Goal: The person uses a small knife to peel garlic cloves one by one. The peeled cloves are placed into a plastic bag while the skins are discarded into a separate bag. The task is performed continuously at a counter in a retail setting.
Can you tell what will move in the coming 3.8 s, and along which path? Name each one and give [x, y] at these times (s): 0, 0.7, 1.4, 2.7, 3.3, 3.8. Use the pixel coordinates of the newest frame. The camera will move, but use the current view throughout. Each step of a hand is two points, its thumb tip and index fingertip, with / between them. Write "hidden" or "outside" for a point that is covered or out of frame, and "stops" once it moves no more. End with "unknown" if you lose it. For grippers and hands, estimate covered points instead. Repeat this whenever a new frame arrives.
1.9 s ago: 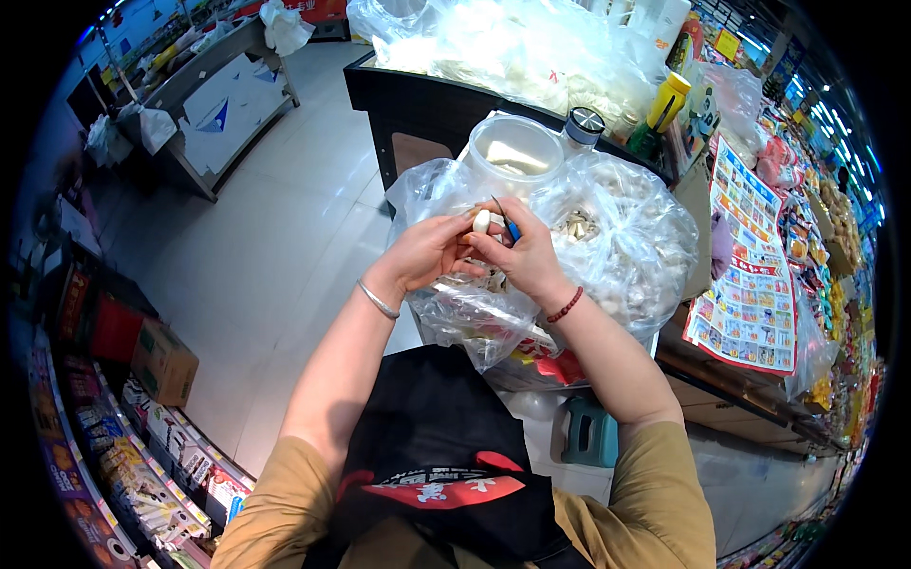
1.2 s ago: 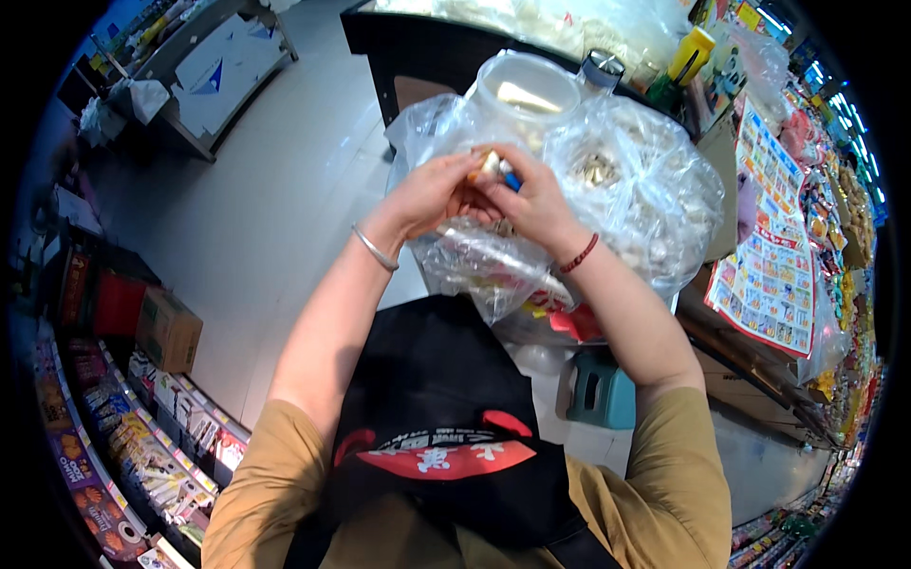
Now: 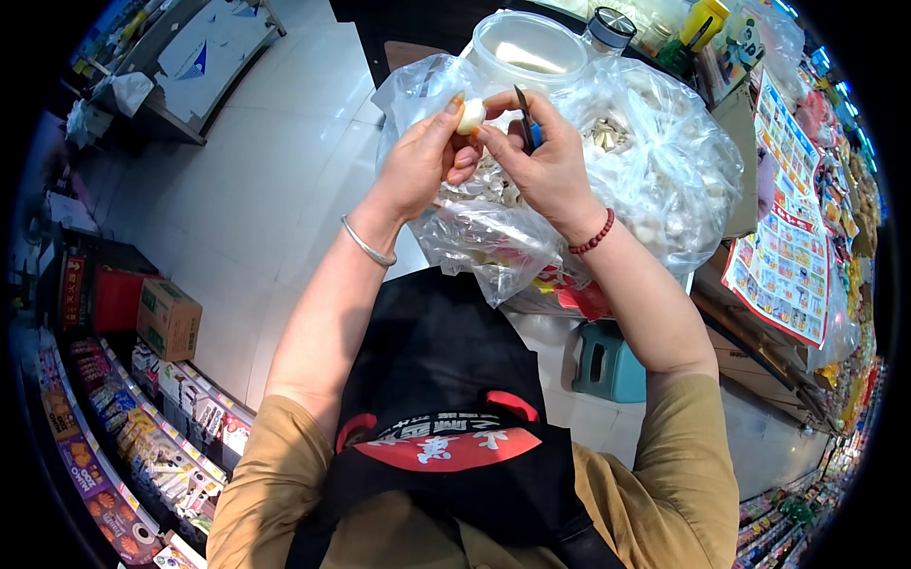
blue and black utility knife: [530, 125] [524, 134] [592, 82] [646, 91] [541, 117] [520, 131]
plump white garlic clove: [471, 115] [446, 98] [541, 48] hidden hidden hidden
small garlic clove: hidden hidden hidden [607, 96] [490, 114] [488, 128]
left hand: [451, 101]/[483, 131] [431, 87]/[463, 117] [475, 115]/[485, 141] [476, 119]/[490, 139] [477, 120]/[488, 106] [473, 114]/[484, 113]
right hand: [480, 138]/[488, 109] [489, 136]/[495, 127] [551, 62]/[560, 52] [604, 94]/[608, 101] [501, 124]/[507, 111] [493, 141]/[500, 128]

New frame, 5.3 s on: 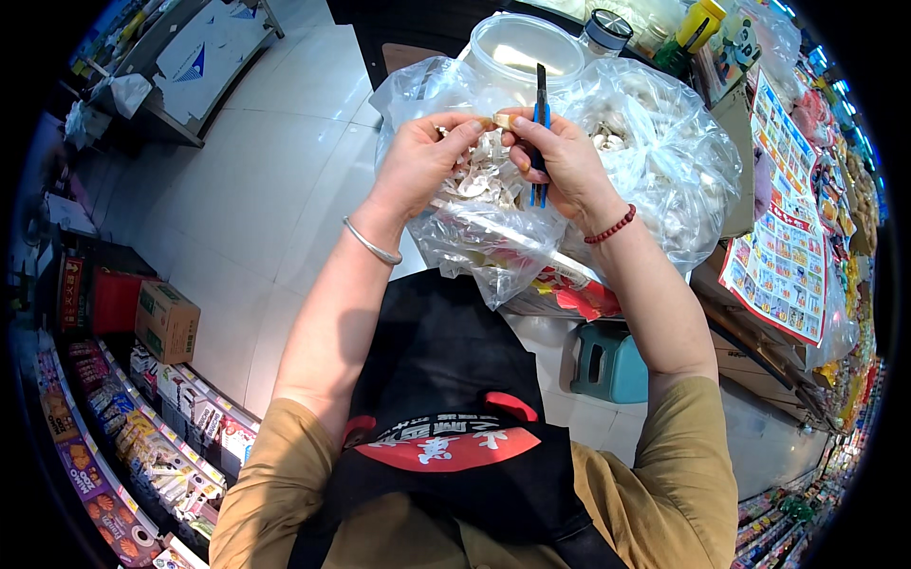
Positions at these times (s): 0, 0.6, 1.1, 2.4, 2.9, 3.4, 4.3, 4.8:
blue and black utility knife: [541, 131] [538, 130] [522, 132] [532, 125] [527, 127] [522, 132] [532, 127] [521, 140]
right hand: [516, 119]/[500, 119] [511, 126]/[497, 126] [500, 141]/[501, 126] [508, 127]/[501, 118] [509, 135]/[498, 116] [510, 140]/[498, 119] [512, 133]/[499, 115] [515, 149]/[498, 130]

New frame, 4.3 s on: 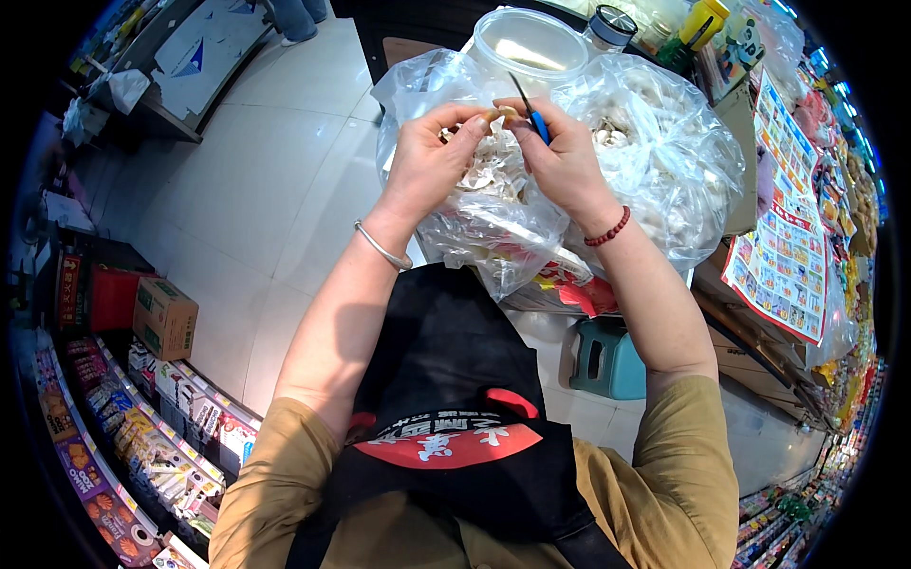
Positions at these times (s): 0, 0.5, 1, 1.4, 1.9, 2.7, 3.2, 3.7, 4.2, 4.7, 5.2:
blue and black utility knife: [537, 121] [525, 134] [543, 120] [544, 116] [543, 122] [555, 119] [559, 118] [539, 121] [535, 121] stops
small garlic clove: [501, 115] [499, 127] [518, 106] [507, 114] [506, 123] [523, 104] [524, 107] [501, 121] [498, 121] stops
right hand: [516, 127]/[503, 109] [519, 143]/[502, 123] [517, 119]/[513, 111] [513, 120]/[499, 109] [513, 129]/[493, 120] [520, 115]/[509, 105] [524, 111]/[509, 96] [506, 127]/[497, 119] stops

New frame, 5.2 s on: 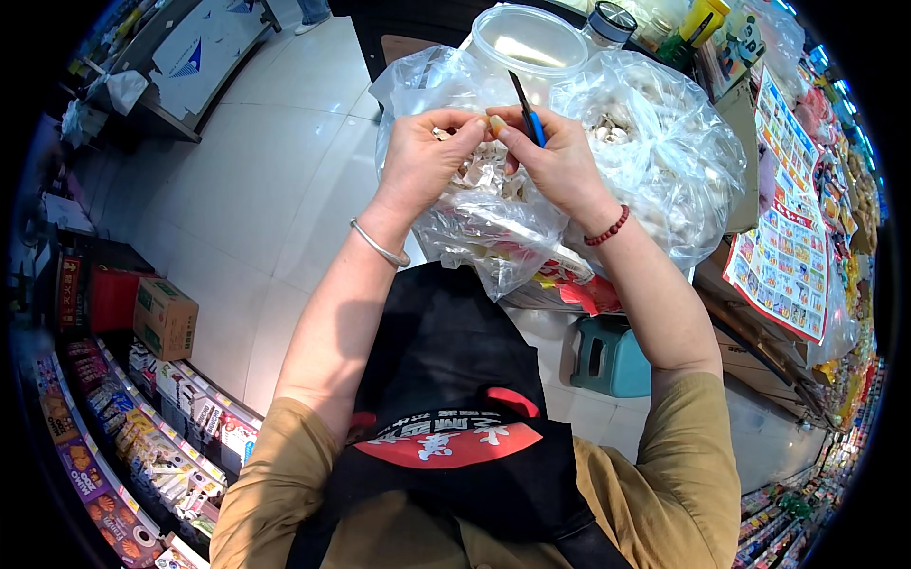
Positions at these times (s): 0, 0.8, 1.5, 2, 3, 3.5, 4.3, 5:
blue and black utility knife: [531, 121] [532, 120] [545, 117] [539, 122] [539, 122] [532, 122] [534, 111] [550, 116]
small garlic clove: [494, 124] [497, 120] [503, 115] [500, 129] [496, 122] [488, 122] [486, 113] [512, 105]
left hand: [482, 124]/[486, 128] [486, 124]/[492, 124] [472, 117]/[476, 115] [490, 131]/[489, 134] [488, 118]/[495, 139] [471, 113]/[485, 144] [472, 107]/[480, 124] [475, 122]/[472, 140]
right hand: [499, 129]/[490, 118] [501, 125]/[492, 118] [507, 114]/[501, 111] [505, 127]/[501, 127] [508, 119]/[503, 120] [503, 118]/[494, 123] [497, 116]/[494, 116] [530, 100]/[517, 103]

